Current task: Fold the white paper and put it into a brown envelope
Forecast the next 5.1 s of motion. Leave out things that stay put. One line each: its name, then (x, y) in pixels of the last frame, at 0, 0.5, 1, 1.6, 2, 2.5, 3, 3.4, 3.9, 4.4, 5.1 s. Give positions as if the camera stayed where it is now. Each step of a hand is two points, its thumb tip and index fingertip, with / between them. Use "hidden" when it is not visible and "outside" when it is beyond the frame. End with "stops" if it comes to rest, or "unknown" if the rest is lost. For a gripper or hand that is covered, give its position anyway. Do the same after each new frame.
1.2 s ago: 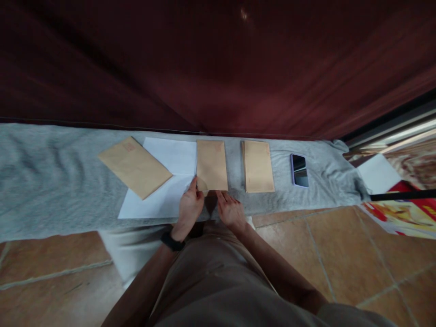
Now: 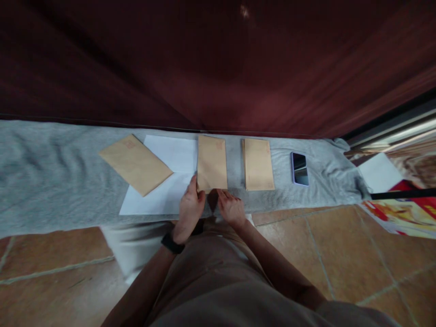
left hand: (201, 192)/(196, 177) (209, 203)/(206, 189) (209, 203)/(205, 188) (209, 203)/(205, 189) (206, 199)/(206, 189) (206, 193)/(207, 187) (207, 191)/(208, 189) (207, 197)/(209, 194) (207, 196)/(209, 193) (205, 188)/(207, 188) (204, 201)/(211, 188)
right hand: (220, 199)/(216, 189) (220, 199)/(216, 190) (221, 200)/(216, 190) (221, 201)/(217, 190) (222, 199)/(217, 191) (219, 192)/(218, 188) (220, 189)/(218, 188) (220, 194)/(215, 193) (219, 194)/(215, 190) (218, 188)/(217, 188) (210, 201)/(210, 185)

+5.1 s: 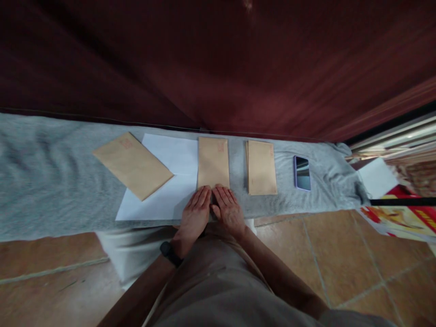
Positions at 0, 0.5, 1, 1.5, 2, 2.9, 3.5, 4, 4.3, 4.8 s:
brown envelope: (213, 164) (213, 166) (213, 167) (213, 167) (213, 167) (214, 165) (213, 166) (213, 167) (214, 164) (236, 160)
left hand: (206, 206)/(214, 192) (220, 159)/(222, 147) (221, 155)/(227, 147) (222, 172)/(231, 166) (221, 194)/(228, 183) (209, 197)/(219, 186) (211, 208)/(213, 192) (204, 197)/(207, 184) (203, 189)/(200, 175) (222, 185)/(221, 173)
right hand: (213, 206)/(213, 189) (217, 205)/(217, 189) (217, 205)/(217, 188) (218, 205)/(218, 188) (219, 206)/(220, 188) (217, 207)/(215, 193) (219, 207)/(220, 190) (211, 205)/(211, 189) (214, 204)/(211, 187) (236, 182)/(230, 184)

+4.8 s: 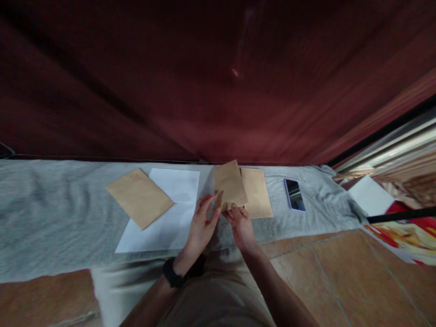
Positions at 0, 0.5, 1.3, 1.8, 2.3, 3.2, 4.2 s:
brown envelope: (230, 185) (213, 198) stops
left hand: (218, 208)/(217, 198) (202, 216)/(203, 202) (222, 185)/(224, 176) (223, 208)/(228, 196) (223, 244)/(226, 219) (210, 249)/(210, 225) (224, 190)/(226, 180)
right hand: (232, 205)/(227, 208) (213, 228)/(208, 231) (219, 236)/(213, 222) (220, 237)/(213, 224) (225, 234)/(218, 225) (216, 241)/(213, 224) (221, 242)/(217, 225)

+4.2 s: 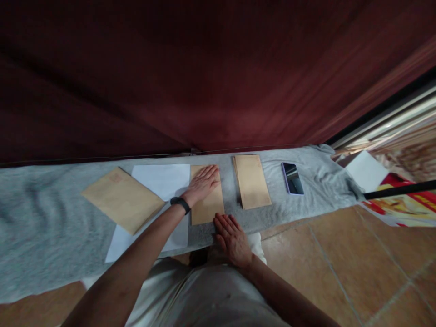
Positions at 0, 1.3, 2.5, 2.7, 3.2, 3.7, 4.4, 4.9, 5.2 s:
brown envelope: (206, 193) (206, 192) (207, 192) (206, 189) (197, 181) (206, 193) stops
left hand: (218, 182)/(219, 171) (218, 249)/(214, 224) (203, 230)/(210, 215) (204, 227)/(212, 212) (195, 203)/(191, 199) (206, 219)/(210, 228) (216, 232)/(217, 212) (213, 184)/(214, 171) (216, 181)/(219, 170)
right hand: (219, 236)/(213, 220) (212, 237)/(205, 220) (225, 218)/(226, 200) (224, 211)/(220, 204) (222, 209)/(218, 200) (219, 210)/(219, 214) (224, 218)/(222, 206) (216, 234)/(211, 217) (216, 234)/(211, 217)

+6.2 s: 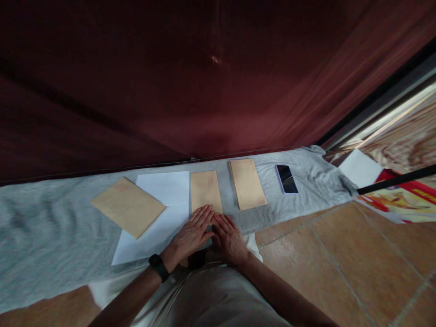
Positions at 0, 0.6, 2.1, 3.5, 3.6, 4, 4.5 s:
brown envelope: (206, 195) (206, 196) (208, 181) (208, 199) (208, 200) (207, 200) (207, 196)
left hand: (213, 234)/(214, 213) (210, 245)/(208, 220) (204, 207)/(198, 200) (211, 183)/(212, 172) (212, 184)/(214, 173) (215, 192)/(219, 181) (218, 222)/(222, 205)
right hand: (215, 235)/(210, 220) (215, 238)/(211, 222) (226, 203)/(223, 206) (213, 237)/(206, 221) (213, 237)/(206, 221) (213, 237)/(206, 221) (216, 236)/(209, 224)

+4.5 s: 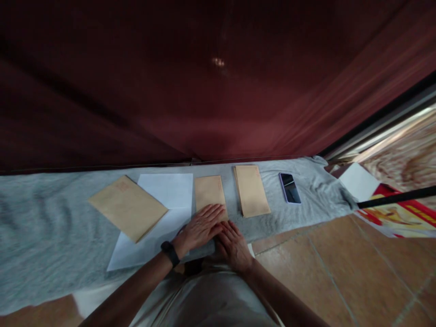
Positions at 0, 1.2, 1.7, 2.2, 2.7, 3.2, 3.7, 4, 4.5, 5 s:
left hand: (222, 229)/(227, 212) (212, 250)/(218, 231) (211, 249)/(218, 232) (212, 250)/(218, 232) (208, 249)/(209, 234) (218, 192)/(221, 181) (221, 205)/(226, 193) (222, 216)/(228, 203) (221, 255)/(223, 232) (217, 247)/(223, 229)
right hand: (218, 244)/(212, 231) (225, 240)/(215, 233) (225, 240)/(215, 233) (224, 241)/(216, 232) (223, 244)/(217, 230) (221, 244)/(215, 228) (221, 244)/(215, 229) (221, 245)/(215, 229) (228, 226)/(228, 209) (228, 223)/(226, 222)

